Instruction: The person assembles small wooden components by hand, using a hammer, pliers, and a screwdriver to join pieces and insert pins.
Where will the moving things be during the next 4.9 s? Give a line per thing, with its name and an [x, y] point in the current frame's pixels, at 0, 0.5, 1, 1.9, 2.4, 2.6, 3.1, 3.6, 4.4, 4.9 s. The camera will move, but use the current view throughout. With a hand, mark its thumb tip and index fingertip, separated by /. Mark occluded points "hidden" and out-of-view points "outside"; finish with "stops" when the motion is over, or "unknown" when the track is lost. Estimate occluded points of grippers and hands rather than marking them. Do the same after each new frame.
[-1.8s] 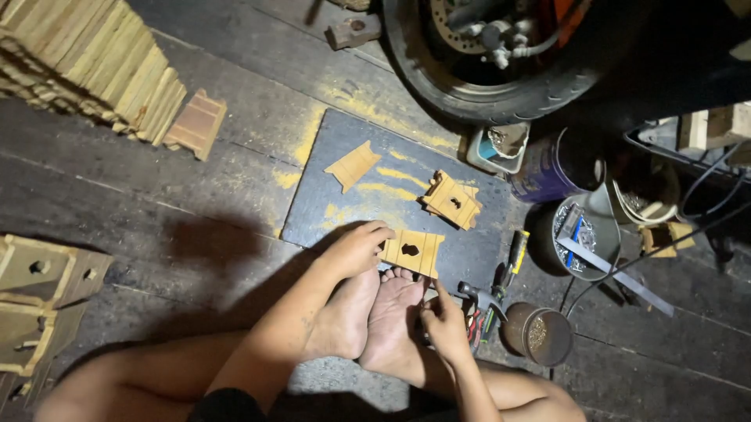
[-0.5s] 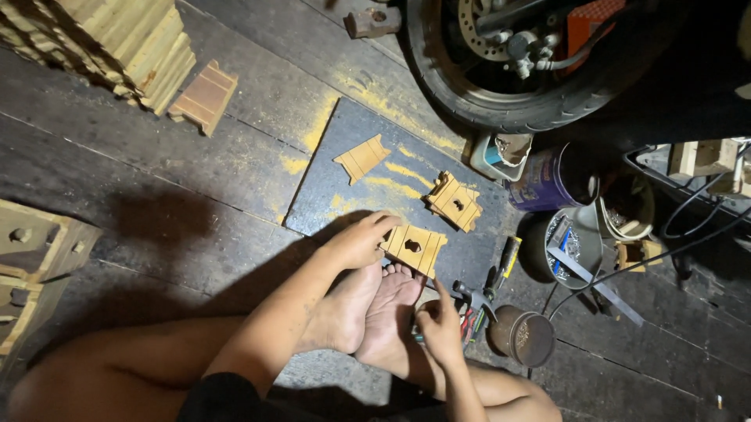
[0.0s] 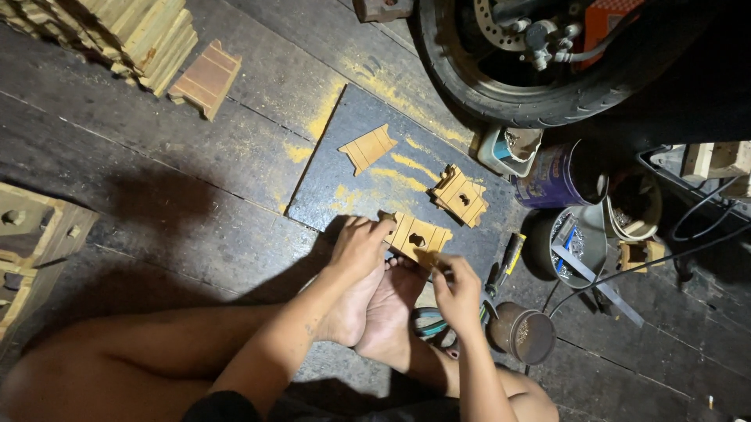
claw hammer with red and black handle: [483, 312] [483, 312] [483, 312] [471, 307] [479, 310] [455, 286] [426, 274] [422, 277] [442, 290] [433, 277]
left hand: [387, 247]/[391, 232] [390, 246]/[395, 227] [387, 246]/[394, 227] [385, 247]/[385, 248] [380, 250]/[383, 250] [379, 250]/[384, 250] [385, 247]/[380, 252] [380, 248]/[381, 251] [391, 254]/[390, 242] [393, 235]/[390, 222]
right hand: [435, 271]/[433, 259] [406, 253]/[411, 236] [400, 251]/[413, 241] [458, 299]/[476, 306] [460, 317]/[476, 307] [436, 300]/[455, 281] [410, 294]/[423, 264] [413, 296]/[420, 272] [429, 310]/[440, 304] [427, 302]/[433, 275]

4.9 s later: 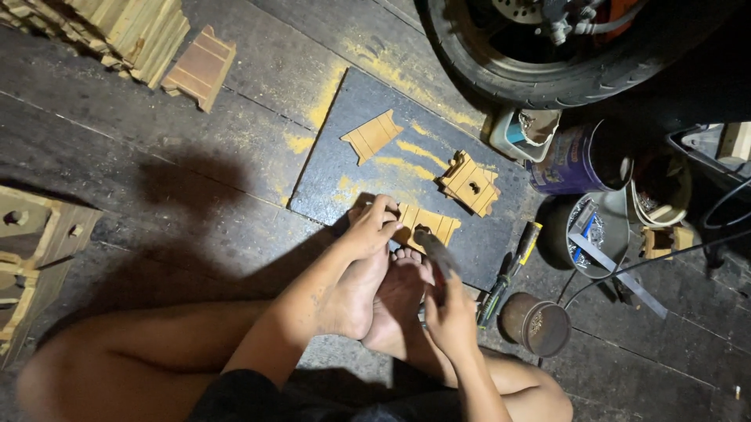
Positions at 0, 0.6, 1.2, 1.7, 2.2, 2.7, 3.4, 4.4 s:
claw hammer with red and black handle: [439, 270] [422, 262] [492, 308] [480, 316] stops
left hand: [398, 225]/[395, 211] [400, 227]/[396, 214] [422, 232]/[416, 206] [407, 231]/[414, 217] [392, 235]/[406, 210] [392, 226]/[403, 199] [442, 253]/[445, 194] [434, 203]/[435, 193]
right hand: [434, 294]/[439, 267] [416, 284]/[420, 268] [478, 322]/[502, 295] [474, 315]/[497, 296] [435, 248]/[446, 239] [426, 246]/[437, 242] [417, 293]/[421, 273] [528, 322]/[524, 319]

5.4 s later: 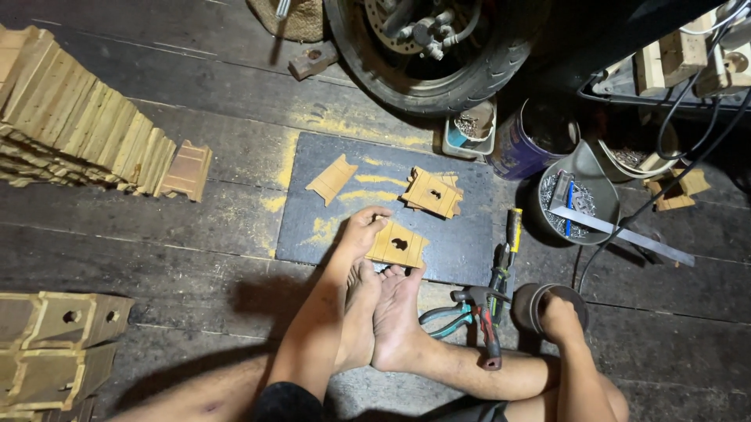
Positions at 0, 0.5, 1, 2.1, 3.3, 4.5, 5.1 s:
wooden box assembly with cut-out hole: [397, 245] [393, 242] [394, 244] [383, 237] stops
left hand: [386, 220]/[389, 209] [378, 214]/[379, 206] [378, 211]/[383, 209] [380, 210]/[383, 207] [380, 207]/[377, 200] [382, 211]/[369, 216] [382, 208]/[368, 215]
right hand: [544, 309]/[542, 303] [551, 294]/[558, 293] [556, 290]/[565, 285] [401, 226]/[397, 223] [397, 221]/[393, 217] [396, 220]/[390, 217] [386, 237]/[386, 225]

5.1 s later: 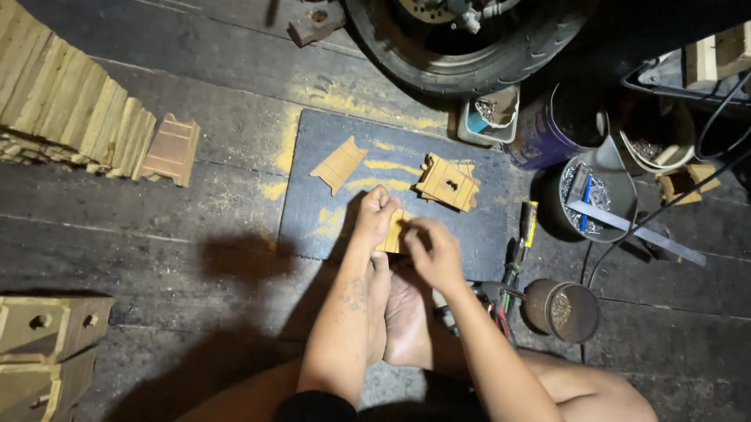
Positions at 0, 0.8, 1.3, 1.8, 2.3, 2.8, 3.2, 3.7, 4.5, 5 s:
claw hammer with red and black handle: [499, 312] [499, 312] [493, 313] [457, 284] [432, 279] [438, 286] [418, 274] [418, 278] [434, 292] [413, 279]
right hand: [405, 235]/[406, 222] [391, 253]/[398, 226] [471, 330]/[499, 304] [436, 299]/[464, 268] [417, 293]/[435, 268] [421, 297]/[440, 273] [408, 289]/[418, 274] [407, 292]/[416, 274] [418, 298]/[424, 311] [404, 296]/[413, 277]

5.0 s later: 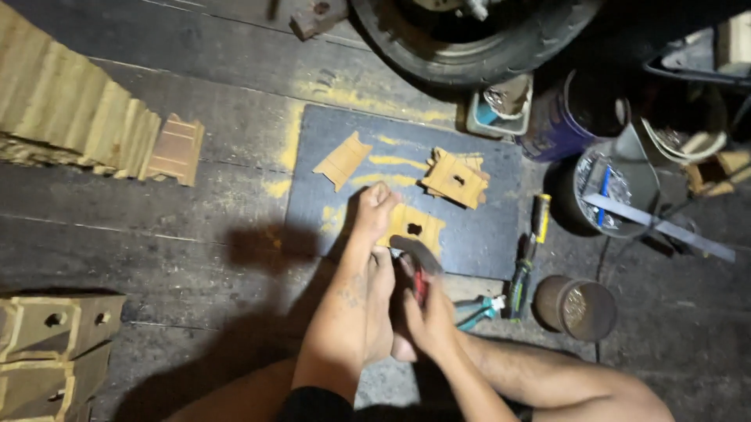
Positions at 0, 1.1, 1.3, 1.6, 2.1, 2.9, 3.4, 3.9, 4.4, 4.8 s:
wooden box assembly with cut-out hole: [412, 230] [411, 228] [412, 228] [408, 228] [409, 230] [402, 230] [391, 239] [413, 210] [376, 240] [375, 237]
claw hammer with red and black handle: [419, 275] [411, 272] [414, 268] [464, 299] [484, 298] [478, 302] stops
left hand: [398, 191]/[382, 204] [395, 188]/[379, 201] [396, 191]/[378, 200] [393, 191]/[372, 200] [411, 235]/[406, 188] [405, 231]/[385, 172] [406, 217]/[405, 189] [405, 230]/[424, 220] [368, 266]/[384, 261] [373, 262]/[389, 251]
right hand: [409, 294]/[418, 274] [408, 294]/[411, 270] [412, 293]/[413, 268] [454, 318]/[467, 297] [480, 309]/[488, 284] [564, 300]/[559, 289] [565, 296]/[566, 291] [587, 290]/[590, 289] [447, 217]/[451, 201] [352, 174]/[320, 152]

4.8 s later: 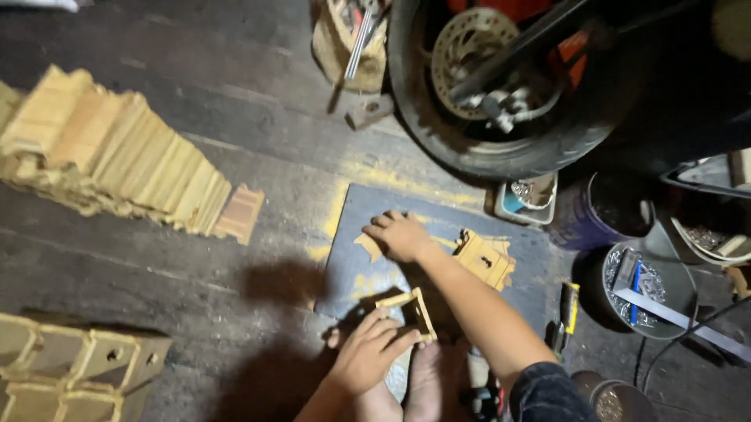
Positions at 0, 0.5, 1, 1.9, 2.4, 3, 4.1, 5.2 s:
wooden box assembly with cut-out hole: [405, 316] [399, 307] [404, 311] [415, 321] [417, 316] [433, 317] [432, 318] [431, 312]
claw hammer with red and black handle: [481, 393] [481, 393] [481, 393] [481, 393] [481, 393] [502, 390] [459, 347] [477, 350]
plain grooved wooden panel: [375, 240] [452, 268] [436, 309] [428, 320] [424, 316] [450, 313] [448, 310] [447, 302]
left hand: [401, 341]/[417, 333] [399, 333]/[400, 314] [402, 328]/[406, 304] [413, 348]/[406, 294] [423, 348]/[413, 288] [427, 351]/[421, 294] [421, 352]/[419, 296] [422, 346]/[426, 292]
right hand: [387, 250]/[361, 227] [454, 290]/[468, 235] [439, 336]/[451, 279] [418, 342]/[422, 295] [419, 330]/[414, 293] [471, 361]/[492, 339] [459, 385]/[457, 353] [462, 384]/[470, 378]

